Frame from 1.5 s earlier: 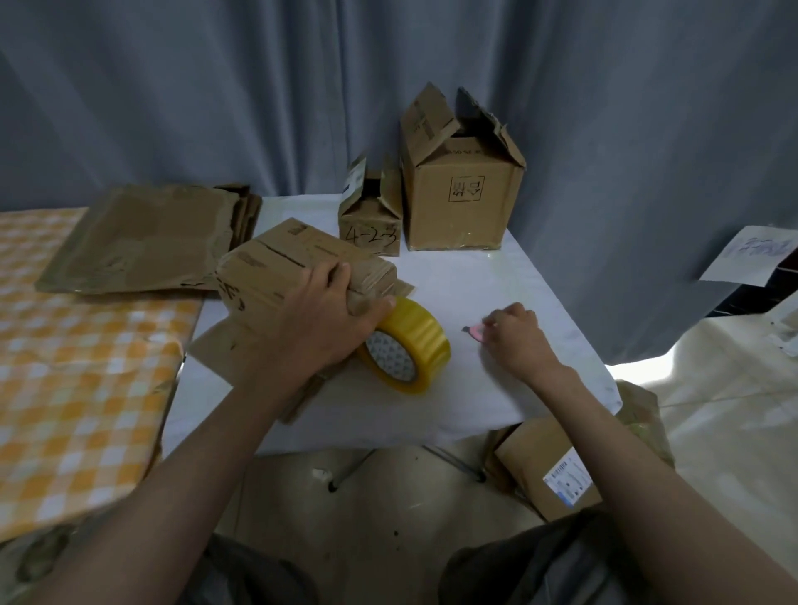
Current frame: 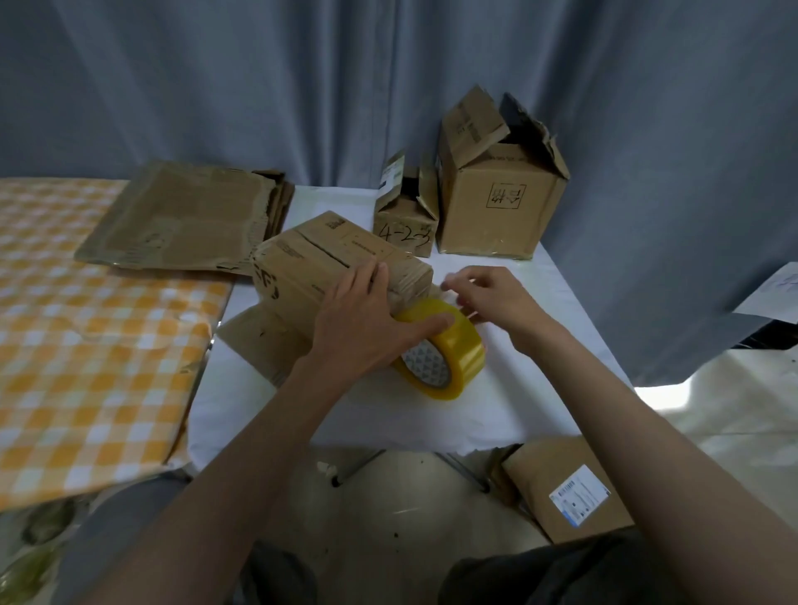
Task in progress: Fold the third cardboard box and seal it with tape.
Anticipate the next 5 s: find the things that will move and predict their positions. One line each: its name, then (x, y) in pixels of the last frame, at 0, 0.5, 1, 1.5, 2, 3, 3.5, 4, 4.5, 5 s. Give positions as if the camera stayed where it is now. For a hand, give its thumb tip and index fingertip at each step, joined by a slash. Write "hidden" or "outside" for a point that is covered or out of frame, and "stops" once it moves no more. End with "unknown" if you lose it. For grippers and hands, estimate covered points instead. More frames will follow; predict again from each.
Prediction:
brown cardboard box with black SF print: (327, 287) (323, 287) (321, 290) (325, 292) (337, 295) (339, 289) (339, 289) (339, 289) (347, 299) (345, 295)
yellow roll of packing tape: (438, 349) (437, 350) (445, 349) (502, 364) (474, 345) (476, 378) (500, 359) (512, 333) (534, 309) (528, 319)
left hand: (445, 317)/(381, 255) (448, 318)/(384, 257) (403, 286)/(382, 277) (412, 295)/(385, 276) (434, 282)/(419, 247) (445, 311)/(458, 323) (464, 278)/(477, 284) (482, 264)/(482, 258) (393, 273)/(392, 260) (404, 312)/(388, 291)
right hand: (443, 278)/(444, 290) (409, 301)/(408, 300) (408, 296)/(423, 297) (467, 307)/(470, 307) (479, 290)/(475, 289) (479, 327)/(484, 323) (491, 312)/(496, 291) (513, 307)/(525, 298) (520, 319)/(522, 300) (448, 289)/(458, 294)

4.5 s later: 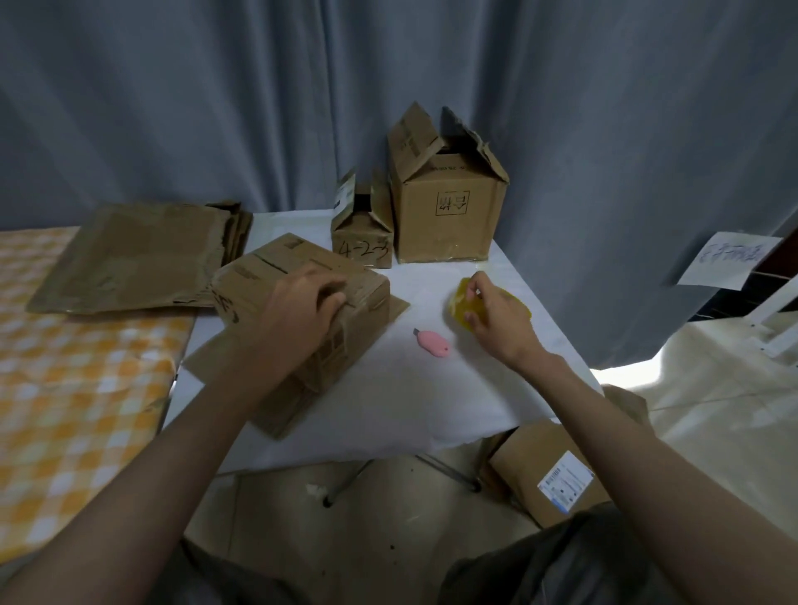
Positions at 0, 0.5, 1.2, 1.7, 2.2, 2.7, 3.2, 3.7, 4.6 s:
brown cardboard box with black SF print: (297, 318) (296, 315) (300, 347) (315, 348) (326, 346) stops
yellow roll of packing tape: (484, 307) (480, 317) (480, 317) (480, 317) (466, 317) (466, 303) (479, 321) (490, 367) (455, 401)
left hand: (343, 289)/(343, 276) (358, 324)/(344, 306) (341, 312)/(338, 291) (253, 292)/(248, 297) (257, 294)/(238, 303) (382, 271)/(389, 259) (447, 283)/(450, 273) (428, 282)/(426, 285) (381, 229)/(386, 231)
right hand: (474, 317)/(473, 300) (400, 297)/(411, 300) (385, 308)/(395, 300) (382, 293)/(392, 301) (455, 304)/(461, 301) (472, 333)/(470, 314) (486, 347)/(480, 321) (478, 322)/(481, 348) (436, 348)/(434, 355)

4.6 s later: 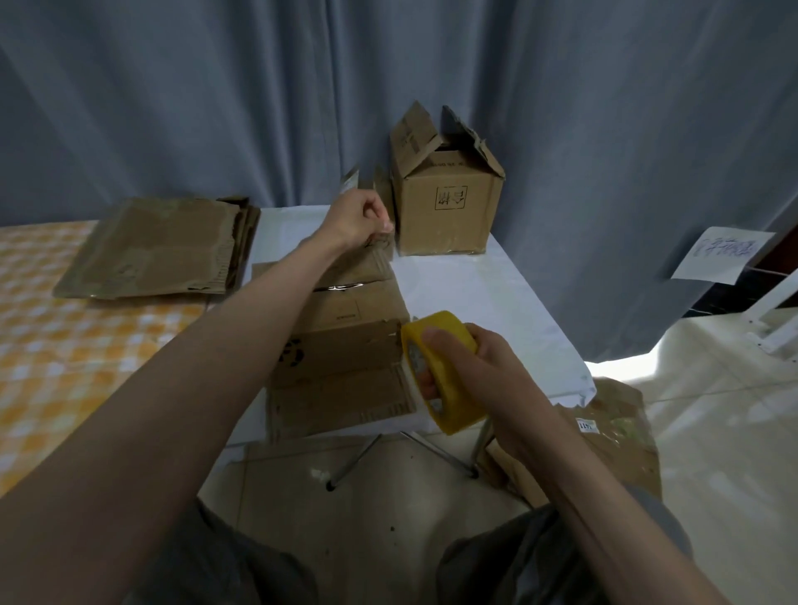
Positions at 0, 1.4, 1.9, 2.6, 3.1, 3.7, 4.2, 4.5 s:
brown cardboard box with black SF print: (334, 331) (328, 325) (325, 304) stops
yellow roll of packing tape: (445, 372) (421, 352) (414, 334) (423, 340) (418, 342) stops
small pink box cutter: hidden hidden hidden hidden (424, 280) (418, 282) (408, 289) (445, 294)
left hand: (381, 221)/(386, 223) (387, 281)/(392, 267) (401, 280)/(385, 247) (423, 294)/(397, 255) (417, 307)/(392, 258) stops
right hand: (429, 325)/(428, 334) (410, 320)/(412, 326) (402, 306)/(403, 316) (443, 319)/(446, 322) (426, 285)/(417, 278) (411, 287)/(407, 278) (412, 289)/(400, 286) (441, 299)/(435, 298)

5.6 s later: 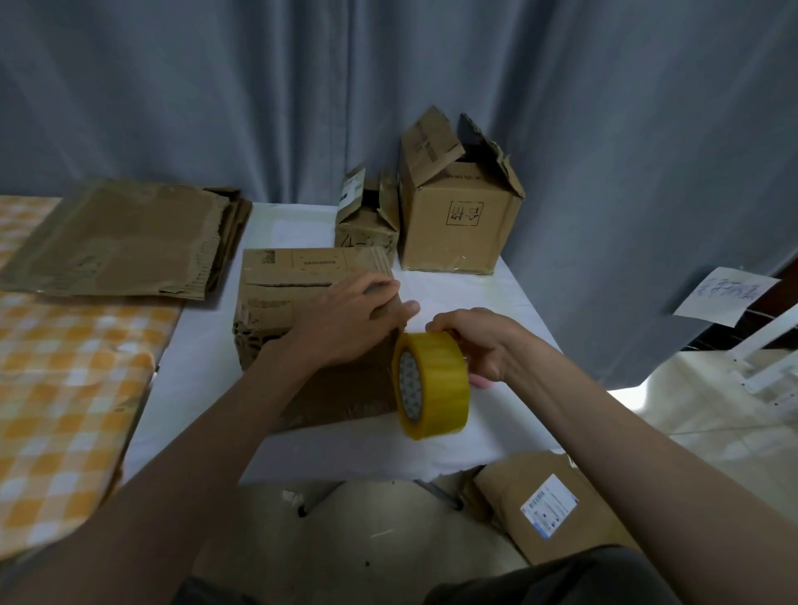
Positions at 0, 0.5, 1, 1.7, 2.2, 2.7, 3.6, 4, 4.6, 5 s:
yellow roll of packing tape: (430, 383) (453, 384) (448, 382) (453, 377) (468, 377) (472, 340) (463, 316) stops
left hand: (416, 304)/(401, 281) (398, 324)/(400, 275) (438, 303)/(433, 293) (444, 311)/(446, 323) (444, 289)/(449, 300) (429, 294)/(424, 277) (393, 320)/(390, 297) (393, 323)/(390, 297) (397, 248)/(395, 245) (393, 259)/(392, 261)
right hand: (425, 331)/(434, 332) (457, 329)/(451, 331) (462, 323)/(457, 331) (452, 364)/(471, 312) (467, 333)/(471, 326) (473, 315)/(474, 299) (417, 309)/(425, 319) (404, 313)/(406, 317) (397, 328)/(411, 326) (396, 326)/(399, 317)

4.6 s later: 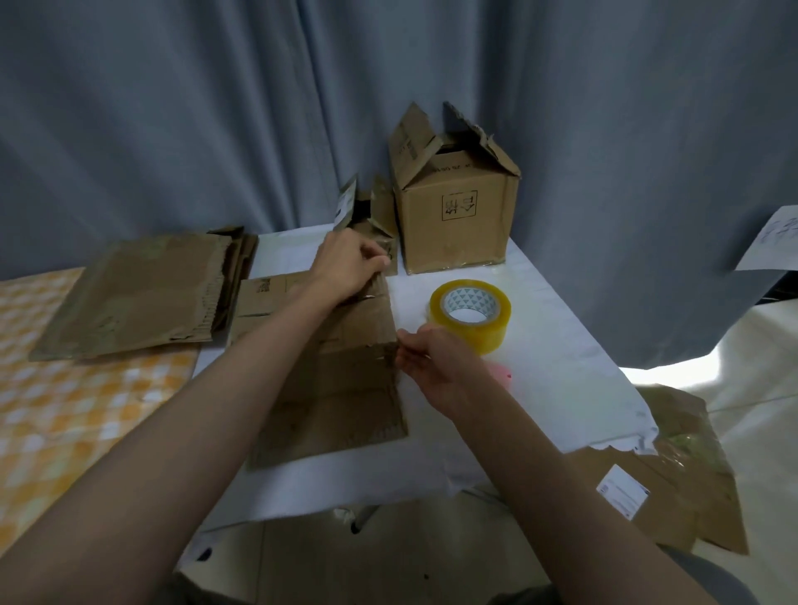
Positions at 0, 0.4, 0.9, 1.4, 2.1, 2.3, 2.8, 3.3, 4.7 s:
brown cardboard box with black SF print: (322, 355) (321, 356) (320, 358) (313, 361) (312, 365) (312, 368) (296, 371) (279, 379) (289, 393)
yellow roll of packing tape: (469, 316) (469, 316) (469, 316) (469, 316) (469, 316) (469, 316) (469, 316) (460, 318) (433, 398)
left hand: (387, 256)/(386, 254) (388, 268)/(386, 270) (396, 257)/(388, 280) (378, 273)/(385, 286) (383, 321)/(384, 314) (382, 310)/(383, 306) (303, 280)/(301, 274) (305, 424)/(325, 336) (365, 311)/(373, 314)
right hand: (396, 340)/(408, 336) (394, 338)/(396, 328) (373, 317)/(383, 306) (369, 319)/(369, 305) (361, 340)/(384, 341) (373, 334)/(385, 337) (360, 280)/(345, 277) (452, 333)/(459, 317) (443, 338)/(440, 375)

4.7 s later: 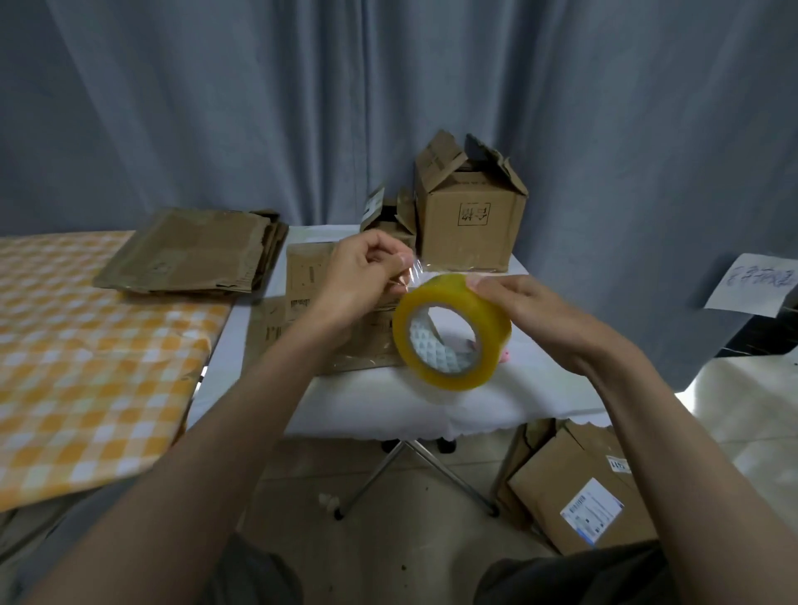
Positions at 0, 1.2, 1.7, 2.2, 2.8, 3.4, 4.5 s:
brown cardboard box with black SF print: (334, 312) (334, 312) (334, 312) (347, 306) stops
yellow roll of packing tape: (451, 331) (467, 314) (464, 327) (465, 326) (466, 323) (466, 321) (464, 313)
small pink box cutter: (504, 355) (504, 355) (504, 355) (504, 355) (504, 355) (533, 313) (438, 338)
left hand: (403, 258)/(409, 261) (275, 307)/(273, 310) (285, 316)/(277, 323) (388, 275)/(403, 264) (422, 295)/(439, 294) (420, 291)/(446, 292) (404, 292)/(441, 294)
right hand: (467, 276)/(458, 316) (414, 283)/(456, 290) (414, 299)/(451, 306) (416, 277)/(442, 298) (507, 324)/(499, 327) (532, 309)/(538, 330) (440, 329)/(437, 338)

